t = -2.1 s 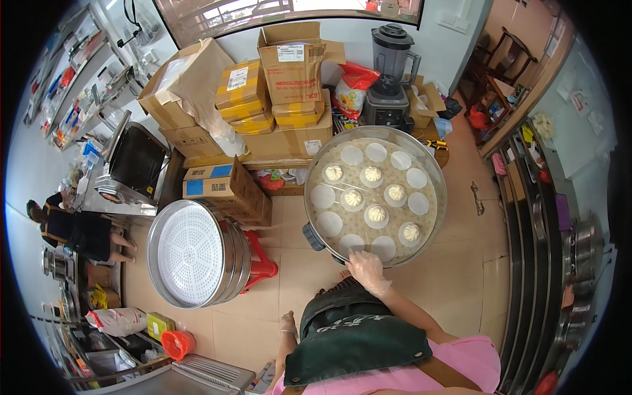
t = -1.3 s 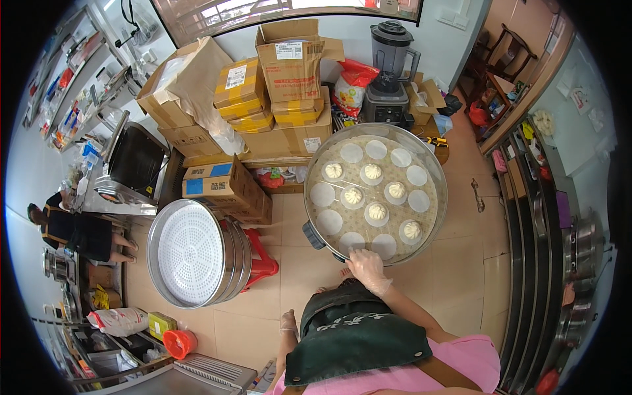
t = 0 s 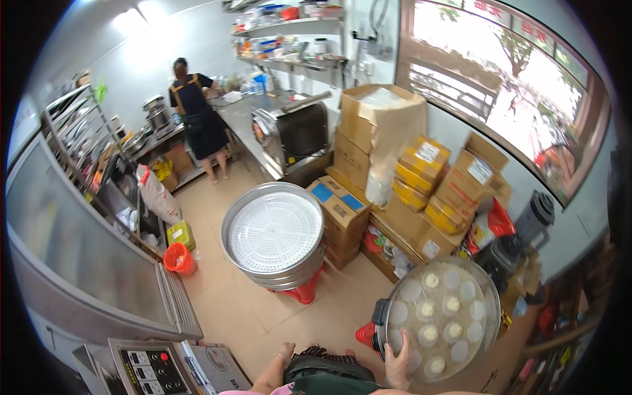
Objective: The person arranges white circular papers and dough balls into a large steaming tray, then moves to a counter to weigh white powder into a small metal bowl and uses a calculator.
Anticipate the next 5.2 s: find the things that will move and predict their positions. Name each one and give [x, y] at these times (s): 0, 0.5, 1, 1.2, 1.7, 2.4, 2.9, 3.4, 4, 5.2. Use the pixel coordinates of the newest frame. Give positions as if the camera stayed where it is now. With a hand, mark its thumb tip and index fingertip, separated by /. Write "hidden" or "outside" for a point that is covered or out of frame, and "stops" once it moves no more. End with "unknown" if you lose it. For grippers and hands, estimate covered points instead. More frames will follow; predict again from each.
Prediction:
green paper note: hidden hidden hidden hidden [311, 57] [311, 57] [328, 62] stops
left hand: [296, 348]/[293, 346] [228, 356]/[233, 360] [198, 312]/[205, 318] [189, 293]/[194, 299] [184, 237]/[187, 244] [212, 178]/[211, 185] [228, 163]/[227, 171] [228, 159]/[227, 168] [226, 161]/[224, 168] [223, 170]/[222, 173]
right hand: [385, 347]/[403, 333] [287, 303]/[291, 289] [240, 249]/[250, 227] [237, 211]/[245, 201] [219, 134]/[221, 134] [315, 68]/[318, 72] [334, 66]/[333, 68] stops

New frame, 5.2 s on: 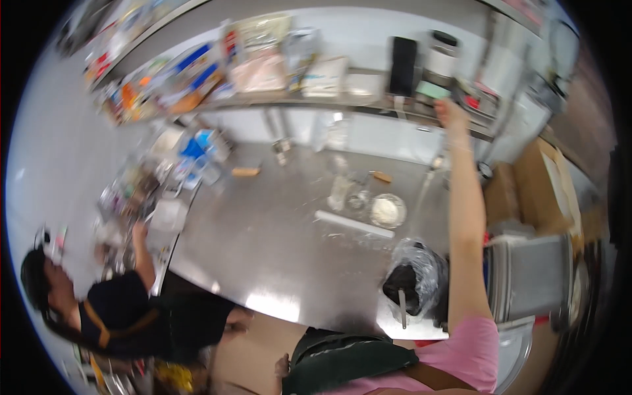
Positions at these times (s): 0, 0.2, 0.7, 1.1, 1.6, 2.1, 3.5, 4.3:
green paper note: [433, 91] [461, 91] [448, 93] hidden hidden hidden hidden hidden
left hand: [290, 356]/[290, 357] [293, 349]/[296, 354] [296, 356]/[301, 361] [290, 371]/[297, 376] [247, 370]/[254, 369] [246, 385]/[253, 382] [200, 293]/[206, 289] outside
right hand: [450, 98]/[444, 100] [469, 103]/[462, 100] [417, 145]/[414, 140] [334, 226]/[333, 224] [256, 278]/[259, 281] [215, 302]/[221, 304] [219, 306]/[220, 306] [216, 357]/[220, 351]

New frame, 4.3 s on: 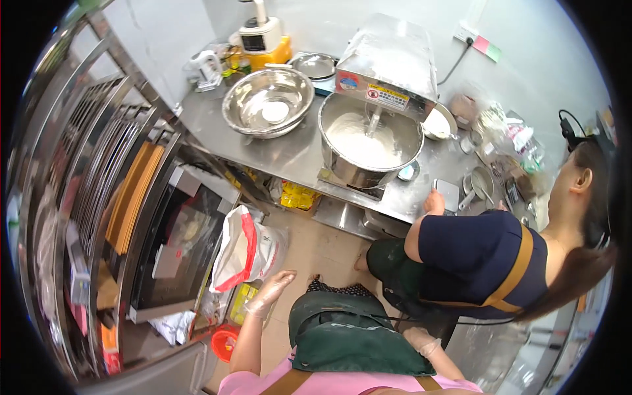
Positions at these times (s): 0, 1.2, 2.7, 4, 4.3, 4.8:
left hand: [295, 278]/[298, 277] [352, 159]/[348, 137] [522, 266]/[517, 266] [497, 258]/[492, 252] [458, 241]/[454, 243] [435, 218]/[436, 220]
right hand: [402, 342]/[406, 342] [370, 353]/[379, 346] [464, 363]/[463, 360] [468, 346]/[469, 343] [466, 345]/[466, 341] [470, 332]/[470, 328]

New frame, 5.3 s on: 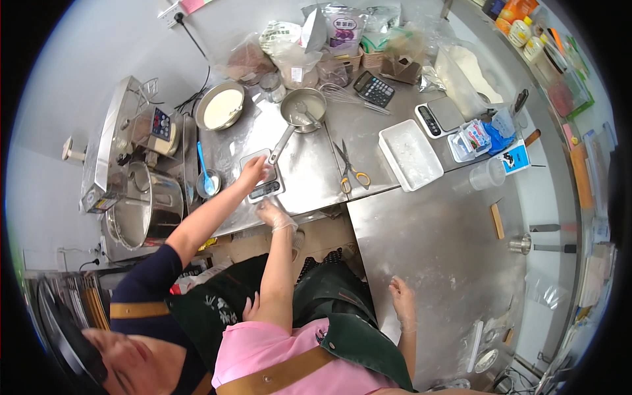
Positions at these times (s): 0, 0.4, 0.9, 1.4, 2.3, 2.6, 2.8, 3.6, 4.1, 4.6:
small metal bowl: hidden hidden hidden hidden hidden hidden [186, 303] [220, 290] [212, 298] [205, 306]
small silver digital scale: [262, 176] [262, 175] [258, 175] [276, 182] [287, 185] stops
left hand: [263, 196]/[261, 199] [265, 181]/[230, 186] [256, 177]/[243, 182] [282, 190]/[262, 184] [234, 284]/[235, 283] [200, 314]/[199, 315] [190, 320]/[189, 322] [219, 291]/[220, 292] [227, 293]/[227, 294] [211, 306]/[211, 308]
right hand: [391, 288]/[395, 278] [390, 293]/[395, 285] [386, 267]/[388, 260] [421, 175]/[422, 180] [318, 225]/[314, 219] [267, 244]/[263, 240] [254, 253]/[252, 248] [257, 261]/[259, 256] [285, 266]/[287, 262] [257, 269]/[261, 266]

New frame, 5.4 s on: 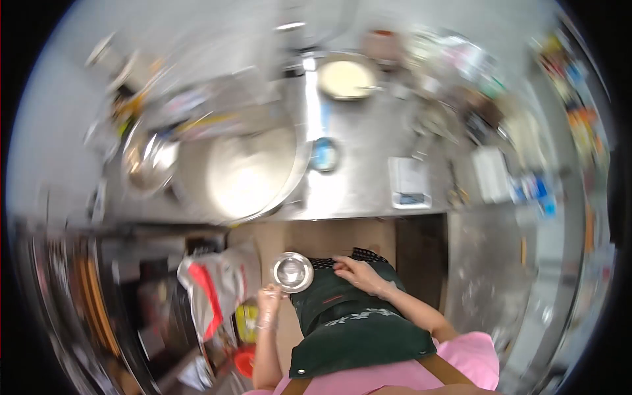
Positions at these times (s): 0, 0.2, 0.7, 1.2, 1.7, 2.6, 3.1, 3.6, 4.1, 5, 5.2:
small metal bowl: [292, 272] [384, 250] [446, 209] [418, 178] stops
black calculator: [479, 126] [479, 126] [479, 126] [479, 126] [479, 126] [479, 126] [479, 126] [479, 126] [479, 126] [481, 131] [515, 136]
left hand: [279, 286]/[281, 292] [357, 260]/[358, 266] [411, 169]/[400, 170] [395, 134]/[395, 139] [385, 132]/[382, 138] [350, 213]/[350, 212] [354, 209]/[355, 209] [356, 200]/[356, 201] [344, 194]/[342, 193] [324, 234]/[324, 233] [321, 233]/[322, 233]
right hand: [340, 272]/[338, 258] [397, 256]/[399, 244] [448, 218]/[445, 221] [422, 189]/[420, 194] [431, 197]/[432, 196] [426, 222]/[425, 215] [423, 220]/[423, 215] [448, 215]/[448, 206] [507, 189]/[505, 191] [475, 119]/[474, 119] [518, 142]/[518, 138]

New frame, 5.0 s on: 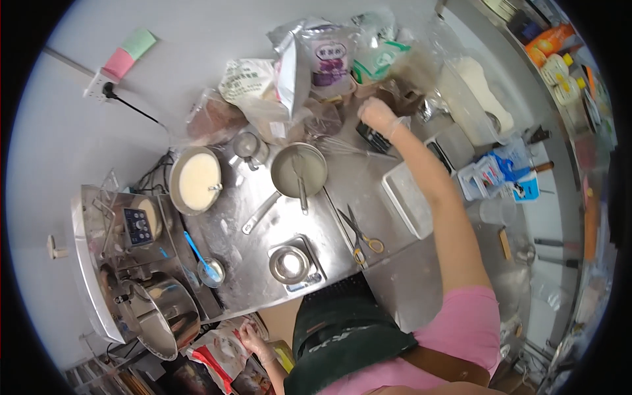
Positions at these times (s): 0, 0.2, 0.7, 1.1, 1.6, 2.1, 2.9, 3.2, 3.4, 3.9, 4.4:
black calculator: [375, 134] [413, 143] [427, 268] stops
left hand: [247, 326]/[248, 324] [248, 322]/[251, 321] [268, 306]/[269, 308] [272, 302]/[271, 302] [276, 302]/[277, 303] [278, 300]/[278, 300] [284, 298]/[285, 297] [283, 299]/[285, 298] [282, 300]/[284, 298] [278, 296]/[278, 296] [278, 299]/[278, 299]
right hand: [365, 116]/[365, 115] [433, 132]/[430, 126] [437, 252]/[432, 248] [435, 276]/[439, 263] [408, 279]/[434, 263] [414, 275]/[431, 266] [409, 267]/[435, 252] [421, 267]/[443, 259] [431, 277]/[444, 269] [409, 275]/[420, 264] [420, 273]/[430, 263]

